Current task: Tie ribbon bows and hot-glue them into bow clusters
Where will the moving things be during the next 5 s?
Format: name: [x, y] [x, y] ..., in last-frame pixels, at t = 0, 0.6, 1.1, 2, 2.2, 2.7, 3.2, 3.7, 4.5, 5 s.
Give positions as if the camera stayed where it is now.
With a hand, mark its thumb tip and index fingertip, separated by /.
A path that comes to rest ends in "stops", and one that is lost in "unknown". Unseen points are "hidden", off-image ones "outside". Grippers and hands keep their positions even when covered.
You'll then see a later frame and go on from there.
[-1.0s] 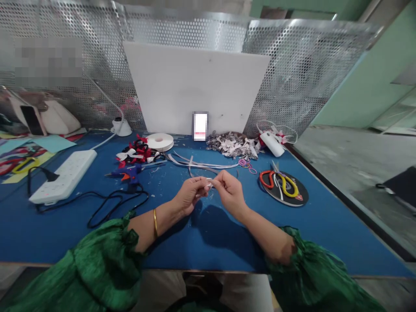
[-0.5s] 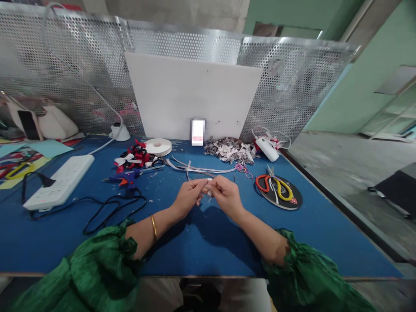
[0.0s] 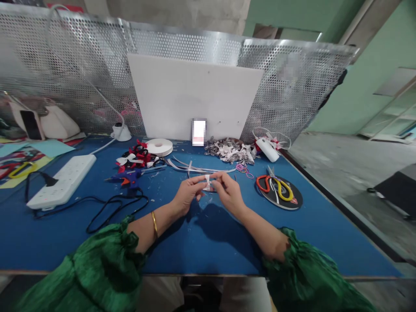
left hand: [210, 183]/[211, 177] [210, 186]/[213, 177] [210, 189]/[212, 177] [210, 187]/[210, 175] [207, 184]/[207, 172] [210, 187]/[212, 174] [210, 186]/[209, 171] [215, 194]/[217, 177] [213, 185]/[217, 184] [212, 185]/[215, 174]
right hand: [213, 181]/[211, 178] [208, 183]/[211, 188] [211, 183]/[211, 181] [212, 182]/[213, 187] [214, 184]/[212, 185] [213, 180]/[216, 186] [218, 177]/[218, 171] [213, 181]/[210, 170] [215, 181]/[206, 180] [211, 181]/[210, 177]

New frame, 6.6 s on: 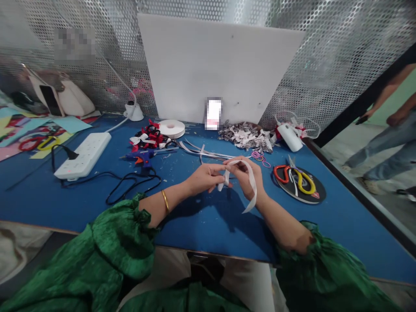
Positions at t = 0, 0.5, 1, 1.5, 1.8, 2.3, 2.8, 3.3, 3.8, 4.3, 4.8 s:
white ribbon strip: [233, 166] [233, 166] [227, 170] [228, 171] [216, 158] [216, 166] [221, 164] [225, 164] [223, 170] stops
left hand: [228, 180]/[236, 169] [232, 180]/[235, 171] [230, 174]/[235, 165] [230, 174]/[235, 163] [222, 159]/[221, 147] [221, 160]/[220, 151] [226, 168]/[228, 160] [226, 175]/[229, 161] [224, 176]/[230, 166] [224, 179]/[231, 168] [223, 179]/[230, 171]
right hand: [227, 166]/[227, 166] [229, 164]/[228, 166] [236, 161]/[240, 146] [231, 165]/[226, 167] [231, 164]/[230, 159] [220, 176]/[212, 176] [223, 167]/[224, 173] [231, 163]/[228, 167] [225, 174]/[229, 186] stops

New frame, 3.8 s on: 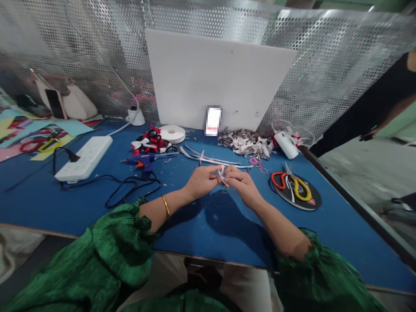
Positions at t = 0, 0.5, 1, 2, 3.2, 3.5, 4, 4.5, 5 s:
left hand: [223, 181]/[229, 172] [223, 184]/[230, 173] [222, 184]/[229, 177] [225, 175]/[225, 163] [225, 183]/[230, 171] [229, 189]/[235, 182] [229, 181]/[230, 168] [227, 176]/[228, 165] [226, 174]/[227, 162]
right hand: [224, 179]/[228, 191] [225, 179]/[230, 189] [223, 180]/[228, 189] [229, 168]/[231, 173] [224, 176]/[229, 173] [223, 181]/[222, 175] [226, 172]/[225, 176] [223, 174]/[225, 177] [225, 171]/[226, 171]

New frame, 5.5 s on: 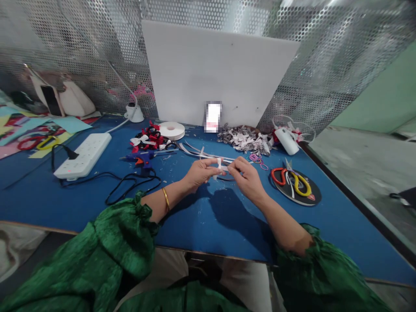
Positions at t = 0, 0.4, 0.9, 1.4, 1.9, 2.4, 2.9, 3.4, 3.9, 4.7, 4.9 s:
white ribbon strip: [219, 166] [223, 168] [221, 166] [219, 173] [225, 168] [224, 173] [224, 175] [225, 176] [226, 177] [223, 166] [223, 166]
left hand: [224, 170]/[224, 160] [228, 177]/[232, 172] [227, 172]/[228, 164] [218, 156]/[226, 170] [217, 154]/[230, 167] [221, 163]/[224, 173] [225, 168]/[224, 178] [228, 170]/[222, 176] [229, 174]/[225, 180] [223, 171]/[220, 176] [223, 170]/[220, 175]
right hand: [229, 167]/[232, 175] [223, 175]/[225, 184] [230, 167]/[231, 178] [225, 171]/[226, 171] [230, 164]/[234, 170] [226, 167]/[230, 171] [227, 168]/[233, 173] [227, 167]/[233, 172] [226, 167]/[232, 173] [228, 167]/[228, 158] [228, 165]/[226, 165]

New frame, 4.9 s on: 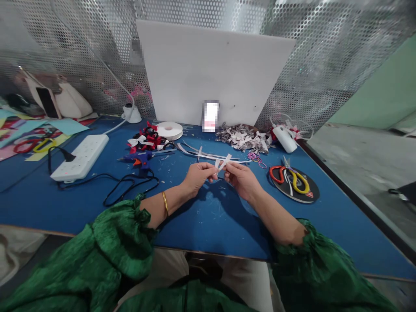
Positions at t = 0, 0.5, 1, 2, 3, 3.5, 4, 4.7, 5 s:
white ribbon strip: [220, 166] [217, 168] [216, 173] [216, 168] [220, 175] [222, 174] [218, 173] [222, 174] [222, 171]
right hand: [225, 164]/[223, 165] [223, 166]/[223, 169] [221, 171]/[220, 173] [220, 172]/[215, 170] [221, 175]/[220, 176] [221, 175]/[221, 177] [223, 172]/[218, 173] [221, 174]/[223, 173] [223, 169]/[225, 169]

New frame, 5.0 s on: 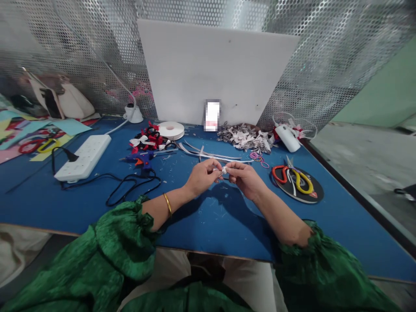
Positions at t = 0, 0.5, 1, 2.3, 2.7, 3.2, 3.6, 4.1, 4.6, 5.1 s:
left hand: [223, 172]/[222, 171] [224, 170]/[219, 173] [219, 162]/[218, 167] [221, 164]/[221, 170] [222, 166]/[217, 172] [225, 167]/[220, 172] [225, 167]/[222, 175] [223, 168]/[217, 171] [221, 168]/[213, 174] [223, 169]/[218, 172]
right hand: [225, 169]/[227, 169] [225, 168]/[227, 168] [232, 163]/[233, 160] [220, 170]/[221, 176] [218, 178]/[216, 185] [221, 168]/[223, 170] [228, 164]/[228, 168] [227, 168]/[230, 172] [225, 164]/[222, 169] [218, 172]/[220, 183]

